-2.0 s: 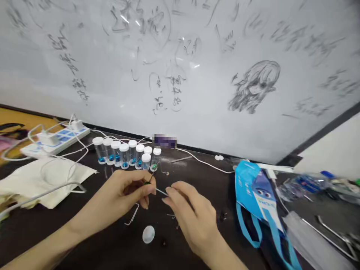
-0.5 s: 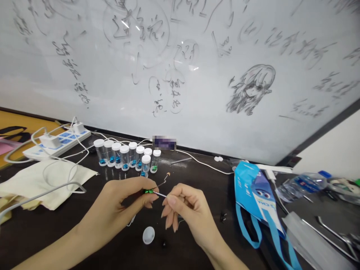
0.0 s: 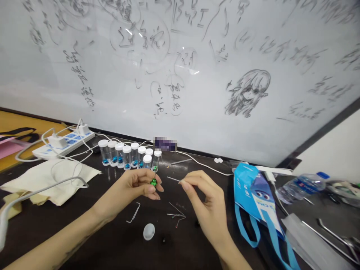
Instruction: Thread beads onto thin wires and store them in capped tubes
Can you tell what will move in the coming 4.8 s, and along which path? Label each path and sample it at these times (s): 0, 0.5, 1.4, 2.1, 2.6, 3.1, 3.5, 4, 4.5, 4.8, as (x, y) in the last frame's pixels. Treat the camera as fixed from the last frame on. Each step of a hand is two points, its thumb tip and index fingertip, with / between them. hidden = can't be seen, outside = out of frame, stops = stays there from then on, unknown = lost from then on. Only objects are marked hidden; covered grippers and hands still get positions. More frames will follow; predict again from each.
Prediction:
green metal bead piece with thin wires: (154, 183) (135, 184) (135, 185) (139, 185) (138, 183) (138, 185) (137, 186) (136, 189) stops
short hex key: (174, 179) (160, 196) (155, 210) (157, 215) stops
empty clear plastic tube: hidden hidden hidden (239, 164) (237, 164) (208, 171) (173, 181) (165, 178) stops
left hand: (159, 187)/(161, 183) (138, 184)/(141, 186) (139, 186)/(140, 191) (142, 185)/(142, 191) (141, 184)/(142, 191) (140, 185)/(143, 188) (140, 186)/(141, 184) (142, 189)/(142, 185) stops
right hand: (186, 182)/(182, 191) (168, 195)/(164, 201) (155, 203)/(158, 205) (226, 169)/(227, 167) (232, 164)/(235, 163) unknown

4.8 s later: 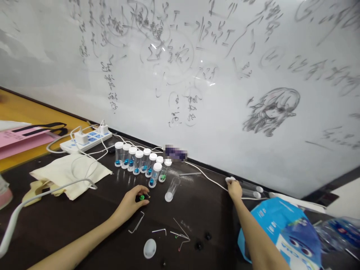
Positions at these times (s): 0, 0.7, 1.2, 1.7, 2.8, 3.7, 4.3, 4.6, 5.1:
green metal bead piece with thin wires: (142, 197) (143, 197) (142, 197) (142, 197) (139, 193) (152, 209) (151, 211) (151, 210) (150, 207)
long hex key: (138, 223) (138, 223) (138, 223) (138, 223) (145, 218) (159, 228) stops
small white tube cap: (228, 179) (216, 173) (210, 172) (178, 201) stops
left hand: (147, 200)/(149, 193) (147, 200)/(148, 194) (146, 200)/(148, 194) (145, 203)/(147, 194) (145, 195)/(144, 193) (153, 211)/(153, 210) (153, 214)/(155, 210) (153, 213)/(152, 208) (153, 211)/(152, 207)
right hand: (227, 182)/(229, 180) (215, 176)/(217, 174) (209, 172)/(210, 169) (181, 202)/(179, 203) (150, 219)/(149, 220) (211, 228)/(211, 230) (212, 219)/(213, 224) (233, 236)/(235, 237) (229, 239)/(232, 234)

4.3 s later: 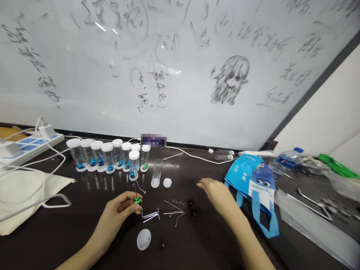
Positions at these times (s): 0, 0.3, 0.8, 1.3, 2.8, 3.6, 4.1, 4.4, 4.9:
green metal bead piece with thin wires: (137, 201) (137, 200) (135, 198) (135, 198) (141, 209) (143, 214) (143, 216) stops
black knob: (163, 246) (163, 246) (163, 246) (163, 246) (156, 217) (157, 208) (151, 219) stops
pair of small black knobs with metal pins: (222, 204) (222, 204) (218, 202) (198, 207) (194, 204) stops
left hand: (140, 203)/(141, 199) (140, 202)/(138, 198) (139, 200)/(137, 197) (139, 200)/(138, 197) (144, 215)/(141, 210) (149, 219)/(149, 211) (150, 222)/(149, 215) stops
right hand: (200, 186)/(202, 190) (219, 194)/(221, 194) (217, 198)/(219, 193) (199, 199)/(196, 201) (158, 219)/(150, 211) (162, 212)/(154, 199) (153, 220)/(153, 216) (153, 221)/(153, 219) (151, 222)/(151, 217)

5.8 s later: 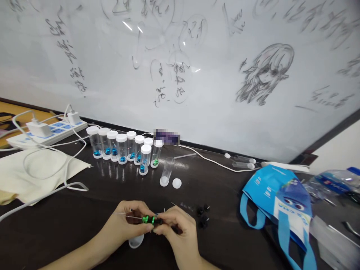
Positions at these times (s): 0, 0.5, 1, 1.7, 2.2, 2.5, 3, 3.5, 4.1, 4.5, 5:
green metal bead piece with thin wires: (148, 220) (148, 219) (148, 222) (149, 222) (150, 225) (147, 209) (147, 210) (146, 209) (149, 219) (148, 218) (148, 216)
black knob: (157, 223) (157, 222) (158, 224) (159, 221) (160, 226) (156, 210) (157, 211) (155, 211) (158, 220) stops
left hand: (154, 227)/(153, 221) (154, 227)/(153, 219) (153, 230)/(153, 221) (153, 229)/(154, 221) (154, 234)/(155, 225) (154, 217)/(153, 213) (154, 218)/(153, 212) (154, 214)/(151, 209) (154, 225)/(155, 217) stops
right hand: (155, 225)/(157, 220) (155, 226)/(156, 223) (157, 224)/(161, 222) (155, 225)/(160, 223) (163, 215)/(164, 218) (160, 218)/(157, 211) (162, 217)/(159, 210) (174, 215)/(158, 208) (160, 217)/(156, 228) (157, 218)/(155, 223) (155, 221)/(156, 222)

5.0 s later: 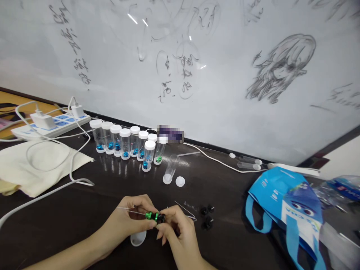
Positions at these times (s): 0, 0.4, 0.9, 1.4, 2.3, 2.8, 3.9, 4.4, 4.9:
green metal bead piece with thin wires: (151, 215) (150, 211) (151, 214) (150, 211) (151, 214) (151, 214) (152, 217) (149, 209) (149, 208)
black knob: (161, 218) (161, 214) (161, 216) (160, 213) (161, 217) (161, 218) (161, 220) (159, 211) (158, 210)
left hand: (158, 224)/(158, 218) (158, 220)/(157, 213) (158, 221)/(157, 215) (158, 219)/(156, 212) (158, 222)/(157, 216) (159, 222)/(157, 216) (158, 226)/(157, 217) (158, 215)/(155, 211) (157, 214)/(154, 208)
right hand: (158, 221)/(159, 221) (162, 218)/(160, 217) (160, 218)/(160, 224) (161, 218)/(160, 211) (161, 221)/(159, 218) (161, 222)/(161, 212) (162, 220)/(159, 222) (171, 215)/(160, 211) (171, 219)/(159, 212)

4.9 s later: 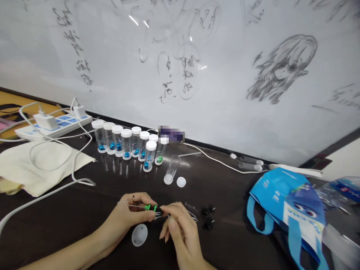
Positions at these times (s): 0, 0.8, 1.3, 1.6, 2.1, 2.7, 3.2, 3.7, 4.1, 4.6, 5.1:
black knob: (159, 210) (160, 215) (161, 216) (160, 212) (161, 217) (160, 212) (160, 217) (160, 218) (160, 214) (161, 217) (161, 217)
left hand: (158, 214)/(155, 208) (158, 217)/(156, 211) (159, 219)/(156, 212) (158, 217)/(155, 211) (158, 221)/(156, 213) (158, 215)/(156, 209) (159, 220)/(156, 213) stops
right hand: (172, 219)/(160, 212) (172, 217)/(158, 207) (171, 219)/(159, 205) (172, 222)/(160, 206) (172, 218)/(158, 204) (172, 225)/(158, 207) (171, 224)/(159, 205) (169, 228)/(159, 204) (171, 227)/(158, 206) (171, 221)/(158, 203) (171, 224)/(158, 203)

